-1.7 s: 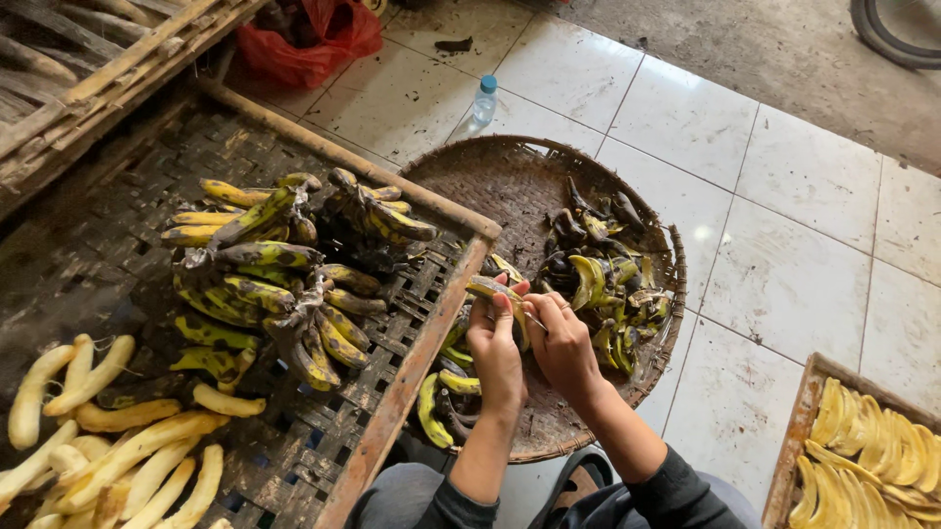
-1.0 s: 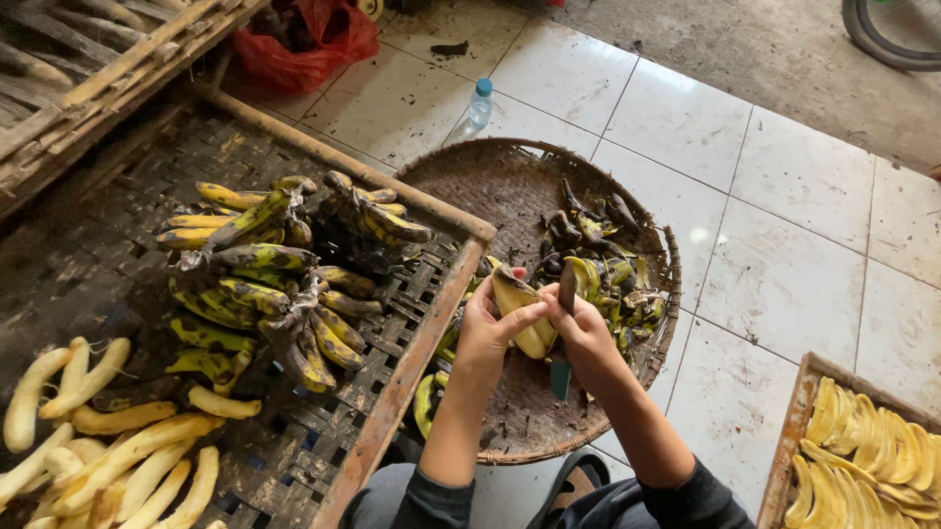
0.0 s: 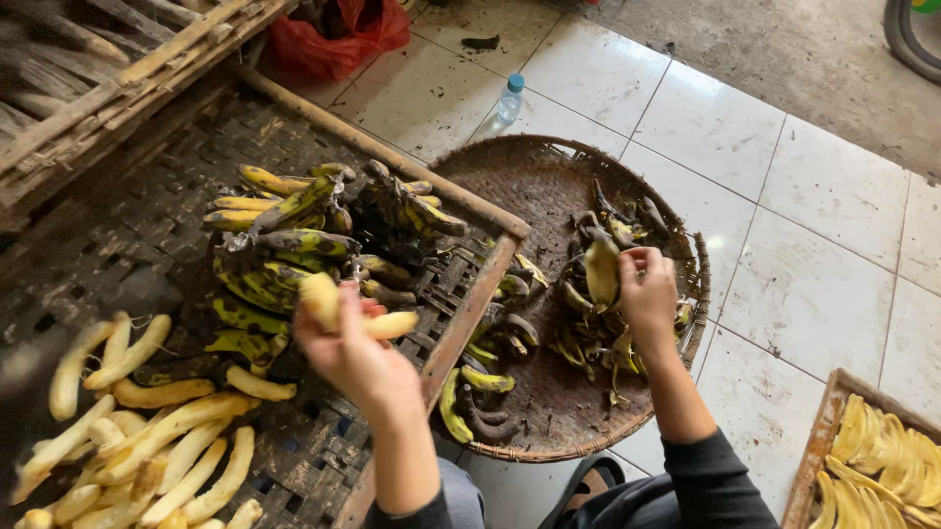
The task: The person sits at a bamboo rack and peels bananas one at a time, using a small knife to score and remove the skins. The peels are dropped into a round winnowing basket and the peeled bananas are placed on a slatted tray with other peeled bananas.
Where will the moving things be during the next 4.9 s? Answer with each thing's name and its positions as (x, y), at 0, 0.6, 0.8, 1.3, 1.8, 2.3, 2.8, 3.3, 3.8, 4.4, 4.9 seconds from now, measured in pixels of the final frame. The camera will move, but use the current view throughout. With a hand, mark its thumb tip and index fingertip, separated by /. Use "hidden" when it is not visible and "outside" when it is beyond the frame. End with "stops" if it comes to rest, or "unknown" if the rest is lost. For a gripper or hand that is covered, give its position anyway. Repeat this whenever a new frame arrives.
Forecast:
small knife with teal handle: hidden hidden hidden (634, 337) (599, 291) (629, 339) (600, 294) (565, 303) (604, 318) (621, 318) (637, 317)
long curved banana: (357, 316) (240, 416) stops
small yellow-green banana: hidden hidden hidden (595, 301) (579, 297) (580, 303) (510, 292) (532, 309) (518, 305) hidden hidden
dark brown banana: hidden hidden hidden hidden hidden hidden hidden hidden hidden (476, 393) (573, 305)
left hand: (346, 292)/(316, 290) (463, 275)/(452, 261) (502, 280)/(491, 267) (578, 323)/(582, 271) (573, 309)/(574, 274) (580, 313)/(593, 289) (492, 284)/(490, 256) (507, 295)/(526, 282) (517, 285)/(505, 265) (281, 324)/(222, 323) (579, 325)/(566, 305)
right hand: (623, 248)/(625, 246) (482, 386)/(477, 353) (468, 386)/(468, 368) (625, 275)/(599, 291) (607, 295)/(592, 281) (629, 274)/(601, 303) (588, 294)/(599, 282) (553, 300)/(549, 292) (607, 263)/(585, 271) (454, 384)/(455, 375) (608, 289)/(603, 284)

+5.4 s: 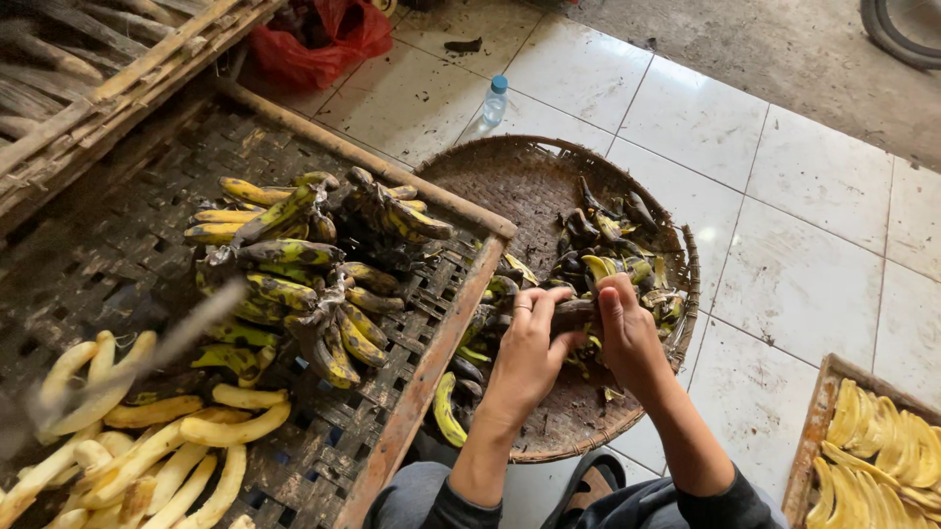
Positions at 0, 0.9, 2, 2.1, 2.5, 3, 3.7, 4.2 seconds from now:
small knife with teal handle: (600, 309) (587, 302) (543, 295) (594, 327) (635, 309) (631, 303) (561, 298) (579, 311)
dark brown banana: (570, 312) (522, 291) (533, 306) (538, 301) (530, 270) (570, 283) (484, 282) (495, 287)
left hand: (576, 326)/(567, 295) (502, 284)/(501, 248) (500, 284)/(518, 258) (493, 282)/(525, 253) (540, 287)/(519, 268) (567, 299)/(567, 277) (497, 279)/(483, 260) (504, 282)/(488, 263)
right hand: (608, 287)/(598, 296) (571, 303)/(574, 286) (560, 304)/(560, 297) (570, 297)/(561, 298) (631, 268)/(616, 282) (582, 288)/(590, 263) (553, 305)/(569, 259) (548, 302)/(553, 282)

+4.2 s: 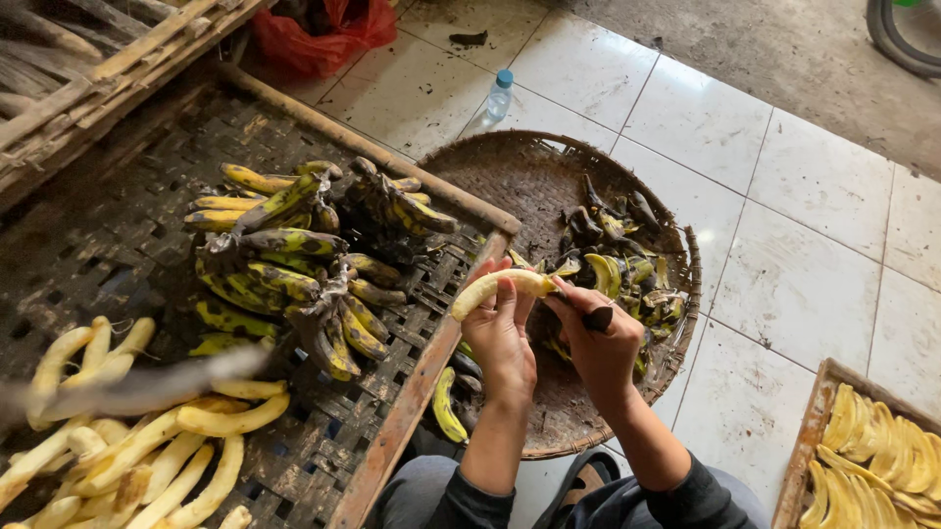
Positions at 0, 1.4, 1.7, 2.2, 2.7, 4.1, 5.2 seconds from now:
small knife with teal handle: (582, 310) hidden hidden (619, 342) hidden hidden (609, 321)
dark brown banana: (500, 284) (135, 386) stops
blackened overripe banana: hidden (551, 298) (570, 331) (575, 312) (512, 272) (547, 304) (548, 290)
left hand: (507, 279)/(492, 259) (543, 287)/(555, 274) (561, 300)/(569, 305) (571, 320)/(575, 296) (493, 273)/(483, 256) (534, 286)/(545, 281) (567, 299)/(543, 256)
right hand: (551, 300)/(557, 281) (609, 304)/(609, 273) (607, 303)/(601, 281) (625, 286)/(601, 310) (625, 281)/(626, 260) (608, 277)/(621, 263) (585, 288)/(572, 289)

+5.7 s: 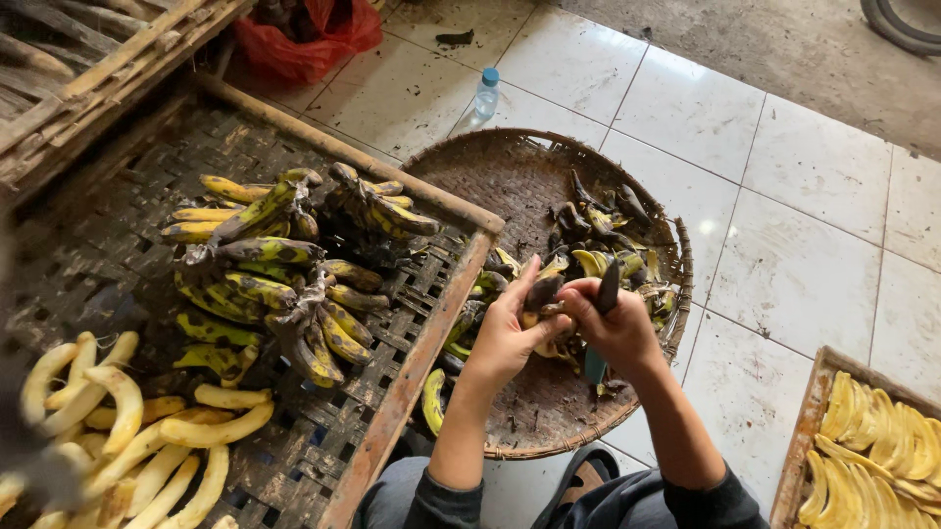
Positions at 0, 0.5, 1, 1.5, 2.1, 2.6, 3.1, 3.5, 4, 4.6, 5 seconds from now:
small knife with teal handle: (603, 316) (549, 321) (549, 331) (548, 341) (592, 299) (608, 305) (611, 287) (606, 299) (600, 313) (600, 313) (579, 293)
blackened overripe banana: (541, 301) (525, 293) (538, 314) (520, 303) (541, 296) (551, 291) (526, 286) (526, 284) (539, 285) (512, 289) (524, 287)
left hand: (567, 319)/(537, 255) (516, 279)/(520, 260) (534, 290)/(549, 284) (514, 282)/(530, 272) (542, 286)/(551, 275) (564, 298)/(557, 269) (512, 277)/(519, 258) (525, 279)/(538, 265) (538, 275)/(527, 251) (507, 277)/(515, 264) (524, 277)/(531, 264)
right hand: (569, 299)/(560, 294) (530, 333)/(544, 295) (626, 262)/(629, 247) (531, 335)/(526, 307) (566, 288)/(573, 278) (573, 289)/(571, 276) (589, 274)/(585, 248) (554, 292)/(555, 278) (574, 282)/(566, 285) (597, 267)/(591, 277) (536, 289)/(545, 262)

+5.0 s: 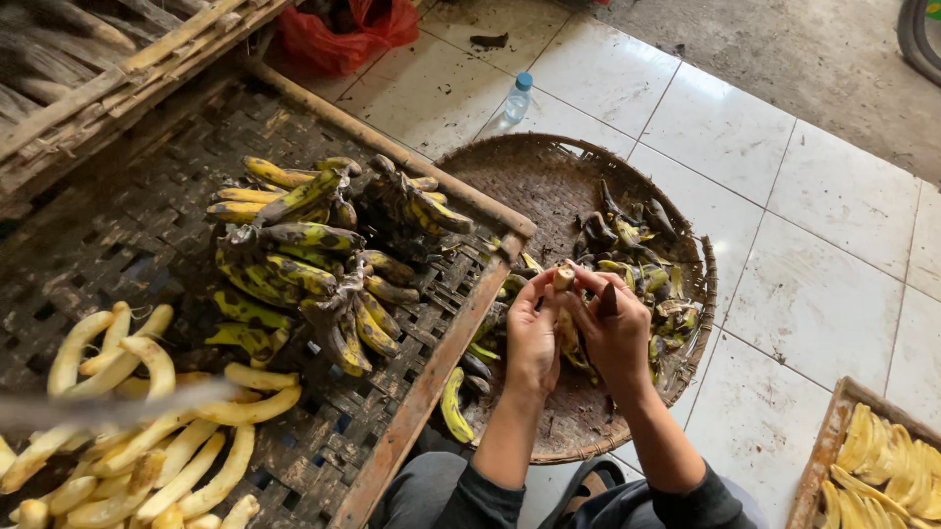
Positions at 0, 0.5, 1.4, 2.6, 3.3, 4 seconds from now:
small knife with teal handle: (607, 304) (566, 295) hidden (640, 285) (614, 335) (590, 296)
blackened overripe banana: (560, 294) (523, 302) (137, 362) stops
green banana with black spots: (453, 406) (453, 406) (449, 401) (605, 301) (577, 295) (532, 283)
left hand: (551, 284)/(558, 272) (516, 280)/(529, 265) (353, 304)/(335, 289) (598, 322)/(579, 293) (552, 297)/(563, 264) (539, 274)/(534, 264)
right hand: (564, 297)/(575, 270) (535, 277)/(537, 268) (437, 421)/(453, 402) (659, 278)/(633, 280) (638, 272)/(596, 297) (566, 287)/(569, 267)

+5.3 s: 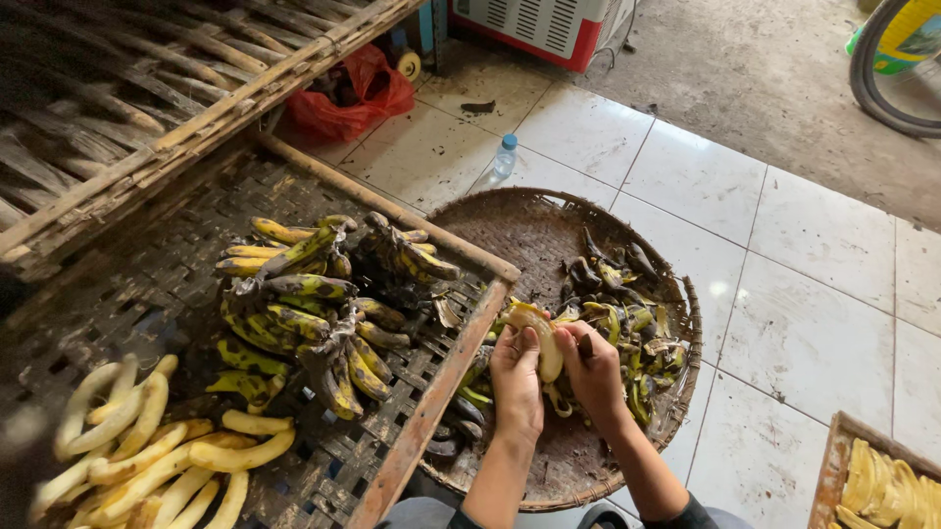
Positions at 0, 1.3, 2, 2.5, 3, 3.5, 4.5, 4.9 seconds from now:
small knife with teal handle: (584, 348) hidden hidden hidden (627, 403) (615, 382) (595, 345) (591, 359)
green banana with black spots: (541, 338) (203, 427) (233, 405) stops
olive-green banana: hidden (514, 373) (533, 333) (574, 350) (583, 359) (581, 345) (537, 338) (550, 342)
left hand: (529, 328)/(535, 313) (219, 395)/(153, 440) (549, 342)/(531, 319) (551, 362)/(558, 333) (563, 366)/(576, 336) (578, 363)/(569, 331) (529, 326)/(532, 308) (545, 339)/(550, 323)
right hand: (556, 329)/(551, 325) (503, 399)/(511, 366) (586, 351)/(588, 318) (603, 336)/(592, 332) (623, 325)/(598, 354) (608, 330)/(601, 326) (562, 342)/(562, 321) (563, 328)/(557, 320)

